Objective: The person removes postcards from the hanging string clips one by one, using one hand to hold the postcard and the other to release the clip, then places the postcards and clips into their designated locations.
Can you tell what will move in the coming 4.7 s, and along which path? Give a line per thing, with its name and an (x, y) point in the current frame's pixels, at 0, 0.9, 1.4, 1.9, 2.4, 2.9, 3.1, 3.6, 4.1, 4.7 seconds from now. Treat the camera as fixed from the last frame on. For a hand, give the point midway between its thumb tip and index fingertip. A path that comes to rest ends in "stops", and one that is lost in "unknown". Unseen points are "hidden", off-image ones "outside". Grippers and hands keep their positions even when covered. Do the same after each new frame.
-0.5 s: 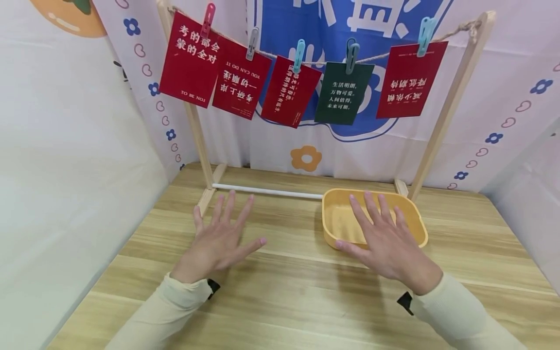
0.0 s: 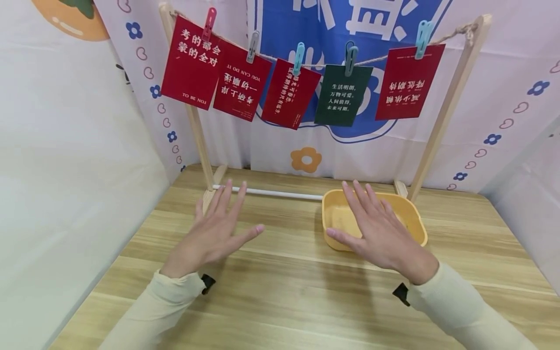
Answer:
left hand: (246, 204) (226, 176) (214, 165) (198, 150) (186, 137) (178, 126) (174, 123) (167, 107) (160, 100) (154, 88)

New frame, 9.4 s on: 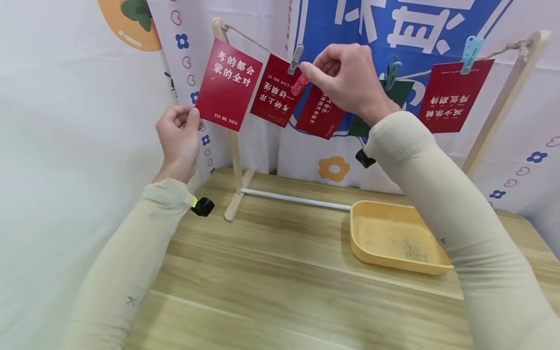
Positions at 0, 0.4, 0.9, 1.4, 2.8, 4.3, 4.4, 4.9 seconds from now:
red postcard reading TO BE NO1: (228, 85) (231, 99) (233, 117) (236, 137) (251, 191) (252, 215) stops
red clothespin: (301, 83) (310, 107) (322, 122) (335, 144) (366, 199) (374, 219) (374, 221) (372, 225)
left hand: (188, 106) (192, 119) (198, 138) (203, 156) (220, 206) (224, 223) stops
right hand: (299, 69) (308, 96) (320, 112) (330, 134) (358, 194) (366, 214) (366, 215) (364, 218)

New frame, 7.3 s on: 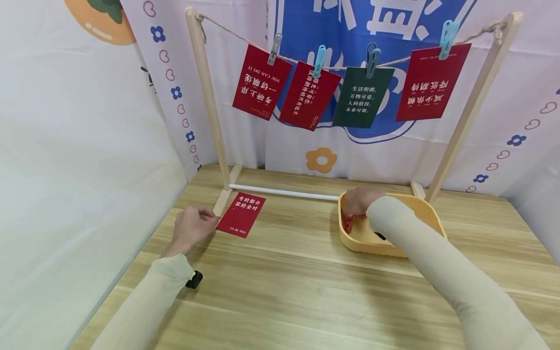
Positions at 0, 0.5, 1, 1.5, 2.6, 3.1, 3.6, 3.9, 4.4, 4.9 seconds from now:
left hand: (210, 219) (210, 216) (212, 205) (217, 193) (218, 166) (218, 159) (221, 150) (225, 147) (227, 135) (227, 127)
right hand: (345, 213) (341, 206) (334, 194) (322, 179) (300, 145) (292, 124) (288, 98) (289, 85) (282, 66) (284, 52)

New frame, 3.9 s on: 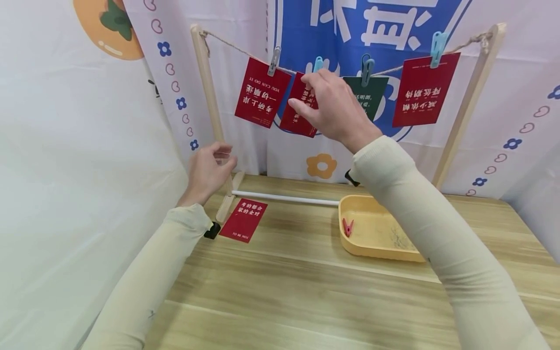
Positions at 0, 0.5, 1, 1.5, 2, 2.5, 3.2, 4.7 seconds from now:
left hand: (227, 153) (229, 142) (230, 134) (231, 124) (231, 118) (232, 115) (231, 116) (228, 117)
right hand: (288, 94) (281, 77) (282, 64) (274, 61) (274, 56) (269, 55) (262, 48) (272, 36)

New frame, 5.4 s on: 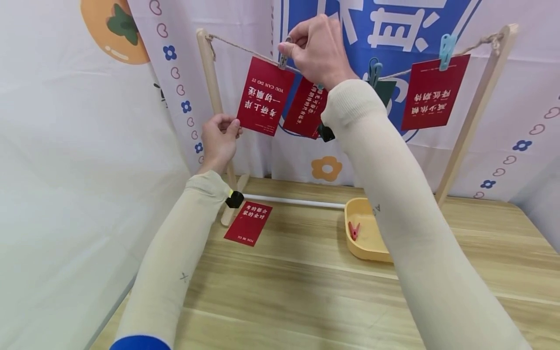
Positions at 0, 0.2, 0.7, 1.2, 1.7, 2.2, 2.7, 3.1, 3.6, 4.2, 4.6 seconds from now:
red postcard reading YOU CAN DO IT: (265, 96) (264, 98) (264, 102) (265, 108) (265, 114) (266, 118) (267, 128) (268, 136) (268, 146) (269, 160) (268, 169)
grey clothespin: (284, 56) (283, 57) (285, 64) (288, 72) (296, 83) (300, 92) (306, 109) (309, 125) (314, 139) (329, 162) (339, 173)
left hand: (231, 119) (230, 121) (230, 124) (230, 131) (230, 136) (231, 141) (233, 149) (234, 157) (233, 166) (234, 177) (234, 183)
right hand: (275, 41) (272, 45) (275, 52) (279, 60) (287, 70) (290, 80) (296, 100) (301, 117) (306, 132) (321, 157) (330, 169)

